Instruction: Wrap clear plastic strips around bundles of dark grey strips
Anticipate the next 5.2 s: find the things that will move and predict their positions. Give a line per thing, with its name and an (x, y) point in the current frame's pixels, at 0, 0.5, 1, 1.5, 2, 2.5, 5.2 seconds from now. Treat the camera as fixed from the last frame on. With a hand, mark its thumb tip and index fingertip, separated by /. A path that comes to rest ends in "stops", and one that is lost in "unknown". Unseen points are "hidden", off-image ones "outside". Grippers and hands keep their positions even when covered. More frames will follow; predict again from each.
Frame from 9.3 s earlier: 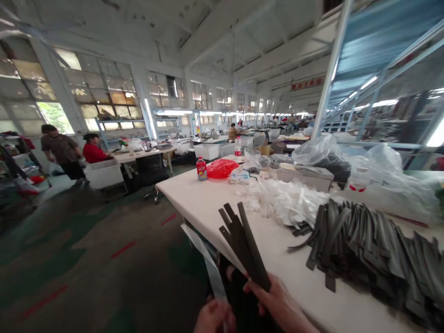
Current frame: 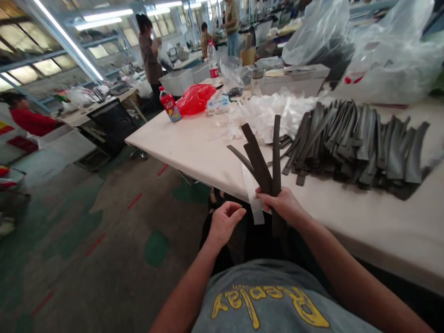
bundle of dark grey strips: (268, 180) (270, 182) (301, 237) (286, 235) (281, 206) (274, 207) (362, 194)
clear plastic sleeve: (253, 194) (244, 198) (225, 178) (226, 177) (242, 187) (241, 193) outside
left hand: (246, 208)/(245, 209) (253, 208)/(253, 212) (219, 176)/(223, 179) (224, 178)/(226, 181) (262, 204)/(264, 207) (249, 197)/(253, 197) unknown
right hand: (257, 193)/(256, 192) (262, 198)/(258, 200) (294, 245)/(286, 242) (287, 249)/(282, 244) (267, 214)/(269, 231) (264, 217)/(267, 230) (345, 201)/(330, 205)

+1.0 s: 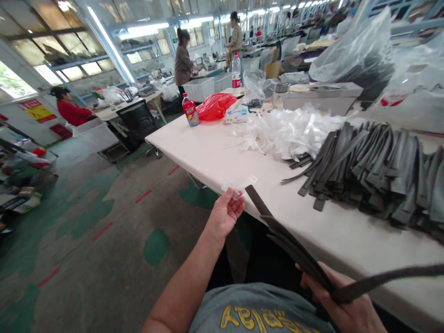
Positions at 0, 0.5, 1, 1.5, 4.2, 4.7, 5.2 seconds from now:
bundle of dark grey strips: (316, 271) (297, 265) (295, 231) (287, 231) (396, 234) (389, 230) (383, 225)
clear plastic sleeve: (236, 190) (238, 188) (252, 201) (251, 208) outside stops
clear plastic sleeve: hidden hidden hidden hidden hidden (252, 144) (260, 170)
left hand: (231, 188)/(235, 191) (236, 191)/(238, 193) (274, 225)/(276, 229) (261, 215)/(264, 216) unknown
right hand: (306, 278)/(297, 272) (297, 281)/(291, 274) (278, 237)/(278, 256) (275, 240)/(276, 254) (374, 239)/(353, 240) unknown

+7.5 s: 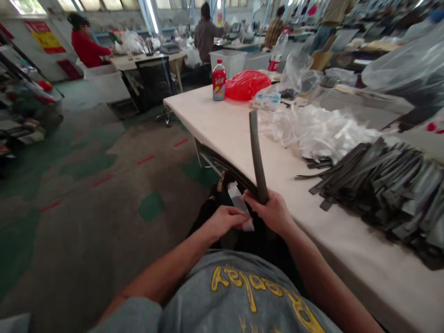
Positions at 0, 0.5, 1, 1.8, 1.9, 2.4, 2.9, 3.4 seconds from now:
bundle of dark grey strips: (257, 185) (266, 202) (260, 209) (251, 208) (250, 208) (248, 203) (258, 203) (263, 206)
clear plastic sleeve: (240, 205) (208, 189) (207, 187) (208, 185) (208, 185) (217, 186) (231, 185) (241, 188)
left hand: (250, 217)/(249, 220) (212, 187)/(215, 187) (211, 184)/(213, 184) (213, 183)/(214, 186) (214, 184)/(215, 186) (228, 192)/(229, 191) (248, 206)/(250, 210) (248, 193)/(249, 195)
right hand: (245, 197)/(246, 195) (259, 211)/(256, 212) (254, 216)/(248, 223) (247, 218)/(241, 228) (247, 218)/(240, 228) (245, 215)/(236, 224) (254, 217)/(256, 233) (257, 212)/(257, 227)

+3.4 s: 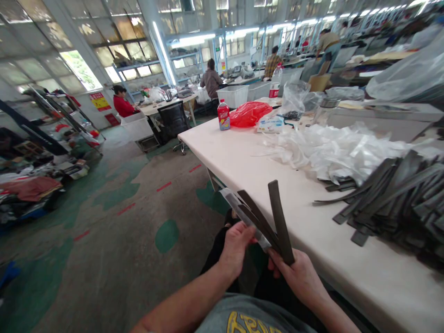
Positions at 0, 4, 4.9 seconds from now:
bundle of dark grey strips: (274, 239) hidden (245, 203)
clear plastic sleeve: hidden (272, 206) (219, 204)
left hand: (253, 225)/(256, 226) (267, 195)/(269, 198) (232, 209)/(237, 211)

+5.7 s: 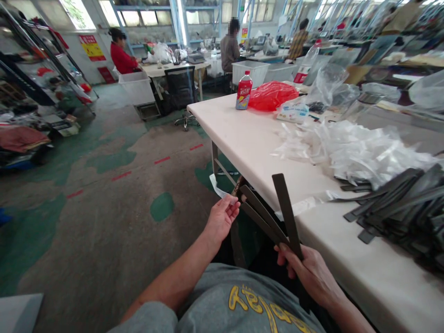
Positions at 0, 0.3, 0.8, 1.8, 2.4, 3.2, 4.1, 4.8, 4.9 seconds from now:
bundle of dark grey strips: (281, 231) (276, 228) (273, 229) (271, 224) (308, 230) outside (314, 220) (361, 288) (356, 289)
clear plastic sleeve: (219, 189) (222, 192) (228, 192) (254, 216) (303, 237) hidden hidden hidden hidden
clear plastic sleeve: (311, 202) (311, 202) (311, 202) (311, 202) (311, 202) (296, 204) (290, 227) (296, 201) (297, 201)
left hand: (230, 195)/(231, 200) (238, 200)/(238, 202) (244, 206)/(244, 209) (261, 213)/(263, 216) (283, 224)/(279, 223) (308, 219)/(301, 226) (322, 247)/(315, 252) (322, 209)/(311, 213) (325, 209)/(317, 214)
right hand: (280, 243)/(281, 261) (276, 240)/(274, 252) (270, 239)/(271, 255) (268, 235)/(269, 250) (319, 257)/(314, 263) outside (315, 236)/(311, 244) (358, 304)/(340, 316) (355, 307)/(342, 320)

